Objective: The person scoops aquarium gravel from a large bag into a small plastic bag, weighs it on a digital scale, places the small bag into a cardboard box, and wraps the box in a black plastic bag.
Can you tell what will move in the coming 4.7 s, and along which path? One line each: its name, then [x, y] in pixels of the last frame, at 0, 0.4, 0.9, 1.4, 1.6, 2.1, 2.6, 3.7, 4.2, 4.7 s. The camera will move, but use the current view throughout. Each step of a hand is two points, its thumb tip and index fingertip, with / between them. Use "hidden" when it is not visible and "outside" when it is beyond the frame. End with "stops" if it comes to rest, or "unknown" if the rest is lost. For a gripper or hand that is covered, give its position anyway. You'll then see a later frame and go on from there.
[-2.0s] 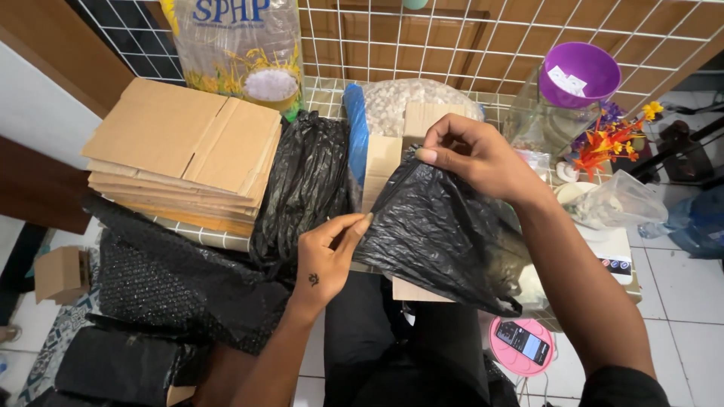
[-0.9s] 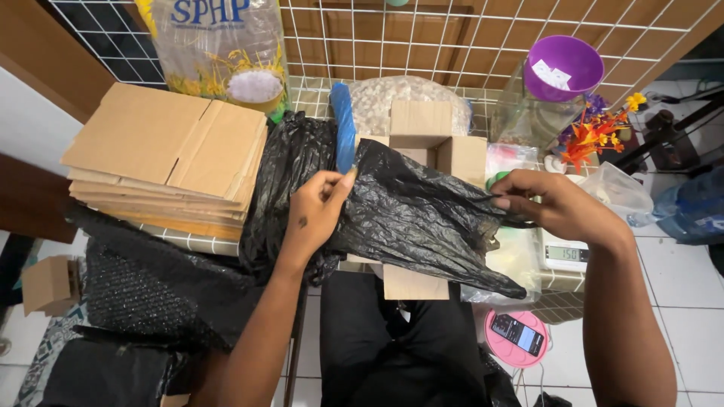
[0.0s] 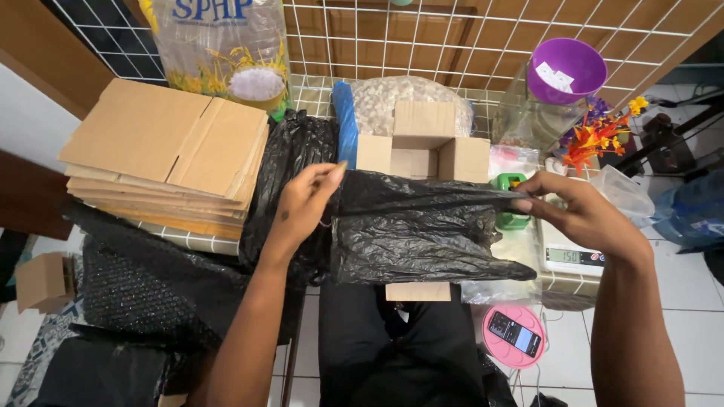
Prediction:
black plastic bag with handles: [415, 228] [417, 227] [443, 193] [463, 201] [467, 211] [451, 202] [474, 207] [507, 217] stops
small clear plastic bag of gravel: [620, 194] [620, 194] [620, 194] [620, 194] [620, 194] [620, 194] [620, 194] [606, 201] [613, 199] [621, 194]
left hand: [342, 176]/[345, 173] [352, 164]/[354, 169] [386, 133]/[381, 132] [423, 188]/[421, 155] [425, 228]/[431, 190] [417, 232]/[431, 183] [424, 216]/[444, 178] [590, 190]/[580, 184] [604, 185]/[596, 175] [618, 177]/[633, 172]
right hand: [519, 208]/[516, 204] [533, 197]/[528, 199] [526, 234]/[544, 182] [539, 252]/[541, 218] [526, 228]/[538, 191] [442, 228]/[457, 164] [500, 202]/[515, 155] [624, 200]/[624, 197] [628, 198]/[637, 191] [649, 196]/[652, 180]

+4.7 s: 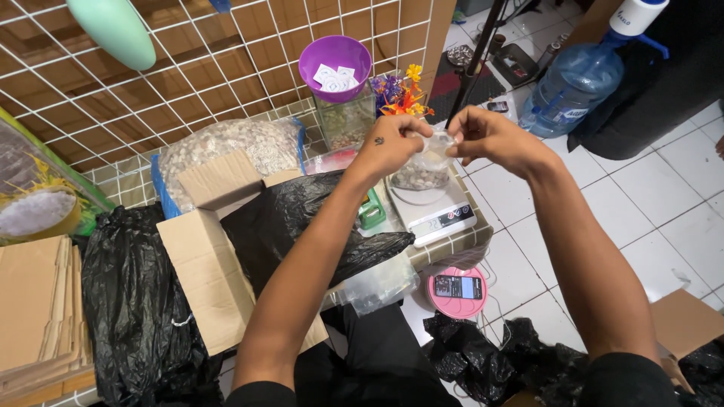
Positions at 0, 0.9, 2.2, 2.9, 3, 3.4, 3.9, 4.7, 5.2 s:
small clear plastic bag of gravel: [424, 164] [432, 144] stops
left hand: [419, 147]/[431, 136] [408, 106]/[421, 92] [402, 99]/[409, 106] [406, 100]/[417, 96] [405, 101]/[419, 98] [431, 131]/[424, 114] [439, 121]/[418, 126] [425, 107]/[403, 110] [421, 107]/[391, 125]
right hand: [451, 151]/[449, 135] [486, 104]/[480, 101] [490, 105]/[487, 106] [491, 104]/[491, 100] [492, 103]/[490, 97] [494, 102]/[482, 101] [484, 125]/[470, 99] [493, 108]/[495, 106] [483, 108]/[493, 107]

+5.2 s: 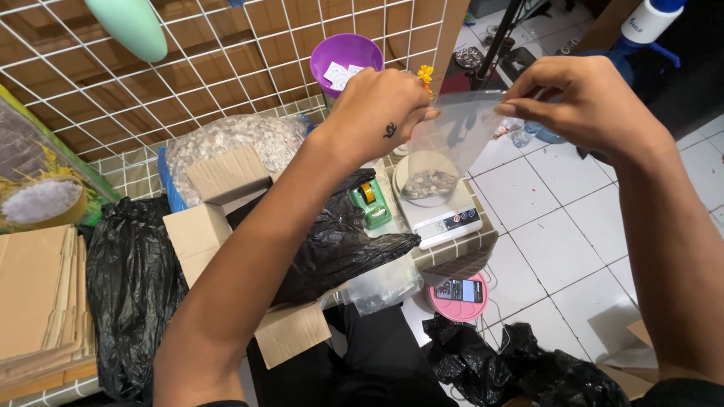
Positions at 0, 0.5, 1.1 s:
left hand: [435, 110]/[404, 128] [431, 117]/[413, 125] [441, 118]/[430, 120]

